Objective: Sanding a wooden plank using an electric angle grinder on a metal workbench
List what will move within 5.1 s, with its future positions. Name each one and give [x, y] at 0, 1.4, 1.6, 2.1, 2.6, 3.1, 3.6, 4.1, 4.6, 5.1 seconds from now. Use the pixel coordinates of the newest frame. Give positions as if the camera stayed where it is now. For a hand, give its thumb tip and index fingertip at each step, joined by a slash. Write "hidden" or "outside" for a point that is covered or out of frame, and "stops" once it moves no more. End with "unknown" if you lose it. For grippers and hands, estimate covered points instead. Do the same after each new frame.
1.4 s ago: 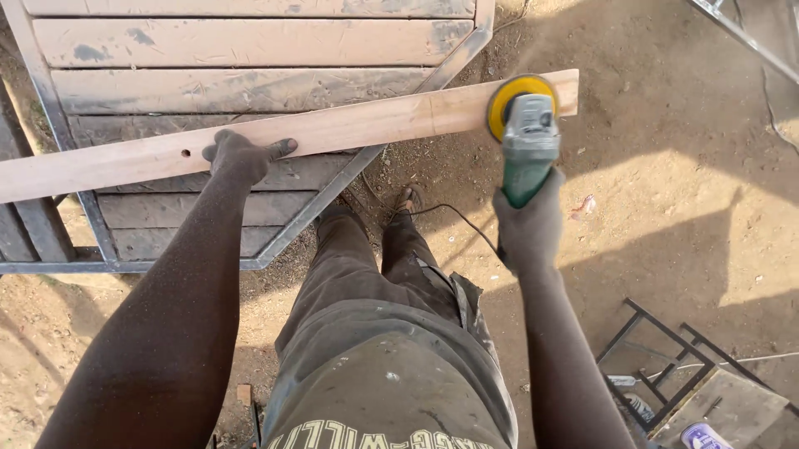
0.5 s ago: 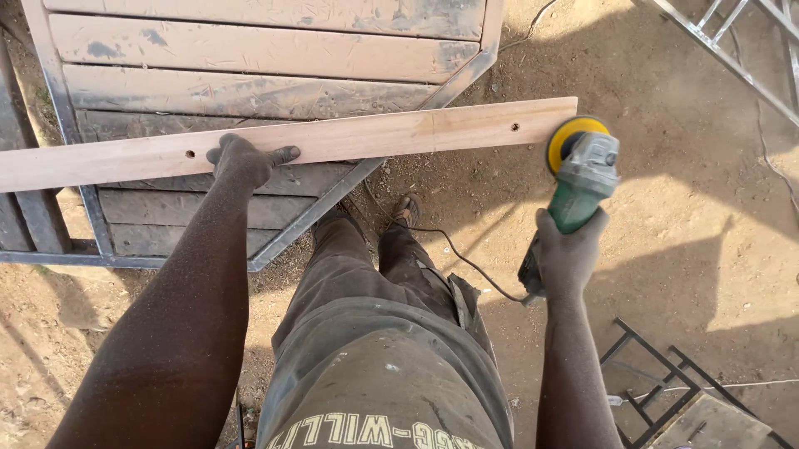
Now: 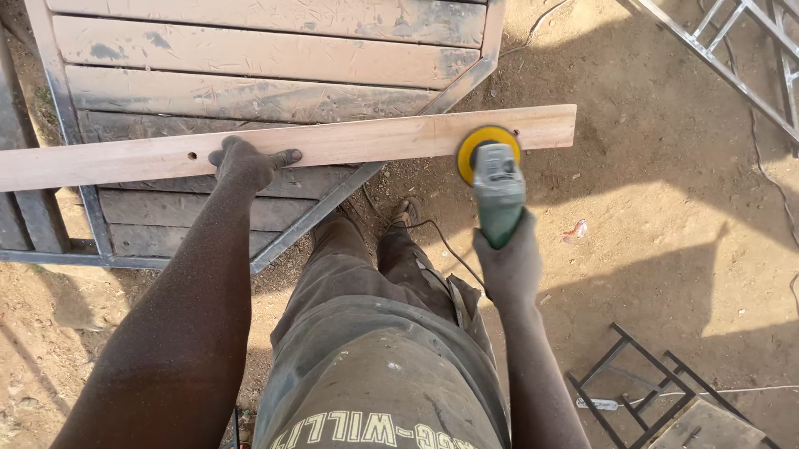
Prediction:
green angle grinder with yellow disc: [497, 193] [598, 180] [498, 171] [526, 157] [529, 169] [531, 146] [512, 157] [583, 160] [448, 167] [546, 163]
long pale wooden plank with drilled holes: [247, 150] [242, 151] [242, 151] [243, 154] [242, 153] [241, 152] [239, 151] stops
left hand: [307, 145]/[255, 145] [308, 148]/[247, 147] [308, 149]/[245, 148] [302, 154]/[237, 151] [302, 151]/[238, 152] [297, 148]/[236, 151] [291, 143]/[235, 148] [280, 139]/[227, 144] [274, 164]/[230, 153] [292, 149]/[237, 154]
right hand: [478, 231]/[516, 209] [561, 199]/[600, 201] [466, 209]/[511, 192] [500, 196]/[544, 174] [490, 200]/[536, 186] [502, 188]/[546, 170] [483, 200]/[524, 181] [547, 192]/[588, 183] [433, 212]/[471, 182] [514, 193]/[558, 186]

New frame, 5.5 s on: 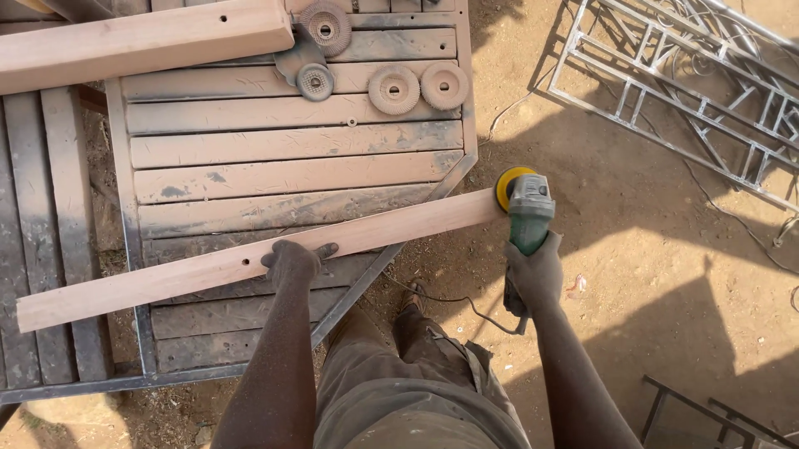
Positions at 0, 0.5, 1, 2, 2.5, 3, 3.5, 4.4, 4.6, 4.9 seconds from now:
green angle grinder with yellow disc: [528, 220] [319, 277] [480, 261] [590, 280] [481, 284] [235, 308] [318, 305] [287, 298] [350, 272] [281, 288]
long pale wooden plank with drilled holes: [285, 253] [295, 251] [297, 248] [298, 250] [297, 245] [299, 251] [301, 250] [312, 244] [302, 243] [294, 253]
left hand: [331, 247]/[285, 255] [225, 274]/[207, 277] [220, 284]/[192, 287] [257, 294]/[234, 265] [250, 292]/[236, 264] [124, 339]/[100, 315] [125, 337]/[106, 309] [145, 319]/[132, 311] [135, 323]/[110, 297] [92, 338]/[88, 308]
right hand: [505, 243]/[539, 236] [331, 322]/[349, 274] [453, 276]/[485, 281] [560, 293]/[591, 299] [455, 316]/[494, 303] [238, 348]/[263, 310] [301, 343]/[341, 320] [284, 344]/[313, 312] [326, 310]/[365, 298] [258, 327]/[291, 321]

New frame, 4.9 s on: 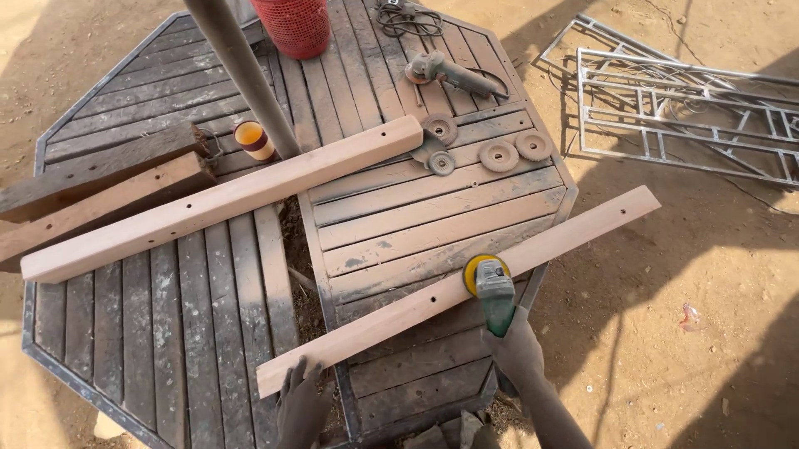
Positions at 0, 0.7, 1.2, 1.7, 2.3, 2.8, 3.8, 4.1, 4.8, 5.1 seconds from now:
green angle grinder with yellow disc: [494, 294] [453, 335] [387, 354] [459, 324] [408, 349] [477, 322] [445, 308] [319, 354] [380, 350] [312, 376]
left hand: [333, 383]/[319, 363] [276, 408]/[261, 384] [305, 191]/[288, 146] [301, 146]/[278, 105] [266, 388]/[253, 378] [266, 379]/[257, 374] [233, 399]/[251, 391] [238, 442]/[259, 433] [216, 447]/[234, 441] outside
right hand: [485, 332]/[508, 323] [435, 370]/[467, 360] [394, 397]/[411, 374] [449, 360]/[474, 354] [415, 391]/[434, 355] [469, 364]/[494, 341] [444, 340]/[468, 314] [325, 390]/[346, 350] [378, 394]/[407, 358] [325, 416]/[339, 374]

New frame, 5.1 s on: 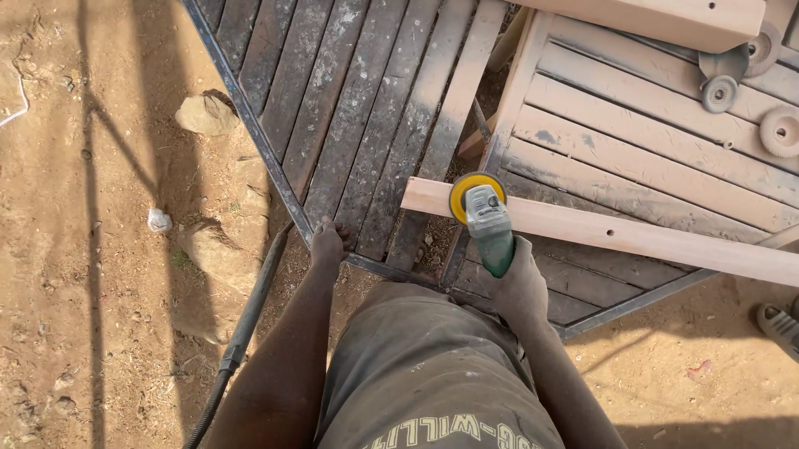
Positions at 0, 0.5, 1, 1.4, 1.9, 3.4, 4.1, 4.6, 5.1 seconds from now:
green angle grinder with yellow disc: [488, 224] [543, 249] [543, 250] [434, 235] [677, 305] [558, 273] [694, 327] [692, 315] [643, 313]
long pale wooden plank with drilled holes: [639, 237] [639, 237] [639, 237] [639, 237] [639, 237] [440, 220] [484, 229] [514, 232] [512, 236]
left hand: [326, 219]/[340, 225] [307, 234]/[322, 244] [307, 213]/[319, 223] [288, 233]/[302, 244] [360, 192]/[335, 195] [330, 215]/[343, 181] [438, 237]/[422, 206] [527, 239]/[486, 217] [518, 241]/[476, 218]
right hand: [484, 268]/[514, 241] [526, 288]/[565, 269] [523, 291]/[564, 272] [445, 283]/[466, 237] [642, 318]/[673, 327] [552, 315]/[581, 288] [661, 344]/[692, 346] [674, 347]/[695, 338] [644, 354]/[656, 325]

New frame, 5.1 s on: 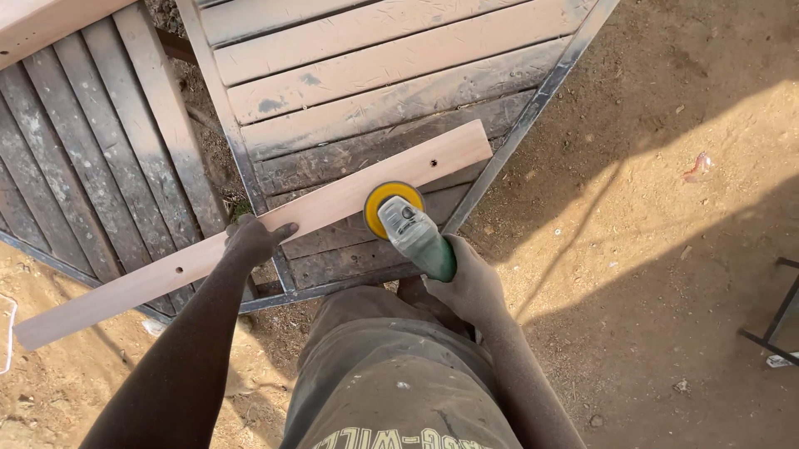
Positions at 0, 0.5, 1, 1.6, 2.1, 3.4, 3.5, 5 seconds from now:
green angle grinder with yellow disc: [416, 237] [477, 183] [464, 174] [452, 188] [202, 265] [385, 224] [365, 220] [56, 236]
long pale wooden plank with drilled holes: [250, 243] [218, 252] [206, 255] [191, 262] [165, 278] [230, 207] [212, 211] [101, 240]
left hand: [298, 225]/[253, 227] [296, 221]/[252, 226] [296, 220]/[246, 222] [293, 223]/[251, 224] [141, 310]/[121, 303] [295, 203]/[273, 171] [275, 201]/[251, 173] [70, 282]/[75, 273]
right hand: [426, 282]/[441, 238] [459, 228]/[497, 201] [449, 222]/[486, 190] [430, 231]/[476, 207] [225, 303]/[235, 257] [365, 264]/[394, 256] [348, 261]/[375, 250] [56, 269]/[93, 231]

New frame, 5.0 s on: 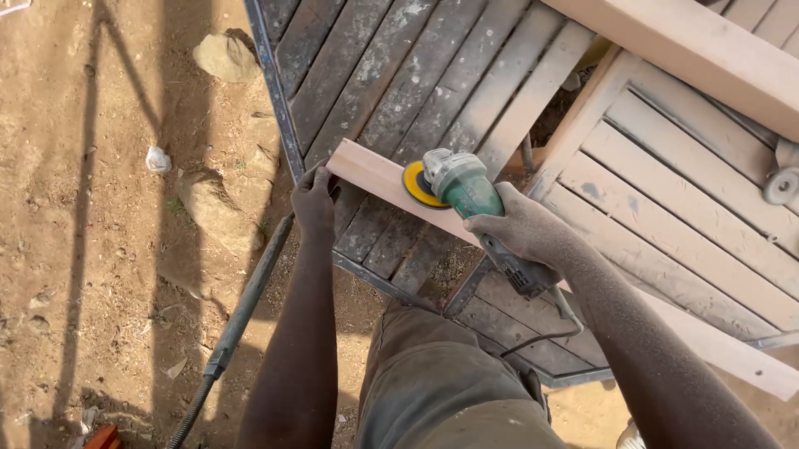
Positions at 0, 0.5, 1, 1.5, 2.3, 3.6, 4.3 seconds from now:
green angle grinder with yellow disc: [467, 193] [631, 293] [768, 364] outside hidden [415, 173] [551, 249]
long pale wooden plank with drilled holes: [531, 252] [596, 284] [610, 296] [593, 290] [599, 315] [571, 273] [571, 273]
left hand: [322, 169]/[327, 162] [487, 226]/[466, 224] [561, 275]/[526, 253] [560, 277]/[518, 250] [595, 325]/[606, 284] [348, 214]/[348, 196] [357, 219]/[352, 206]
right hand: [462, 230]/[483, 210] [623, 326]/[639, 310] [757, 392]/[777, 380] outside unknown

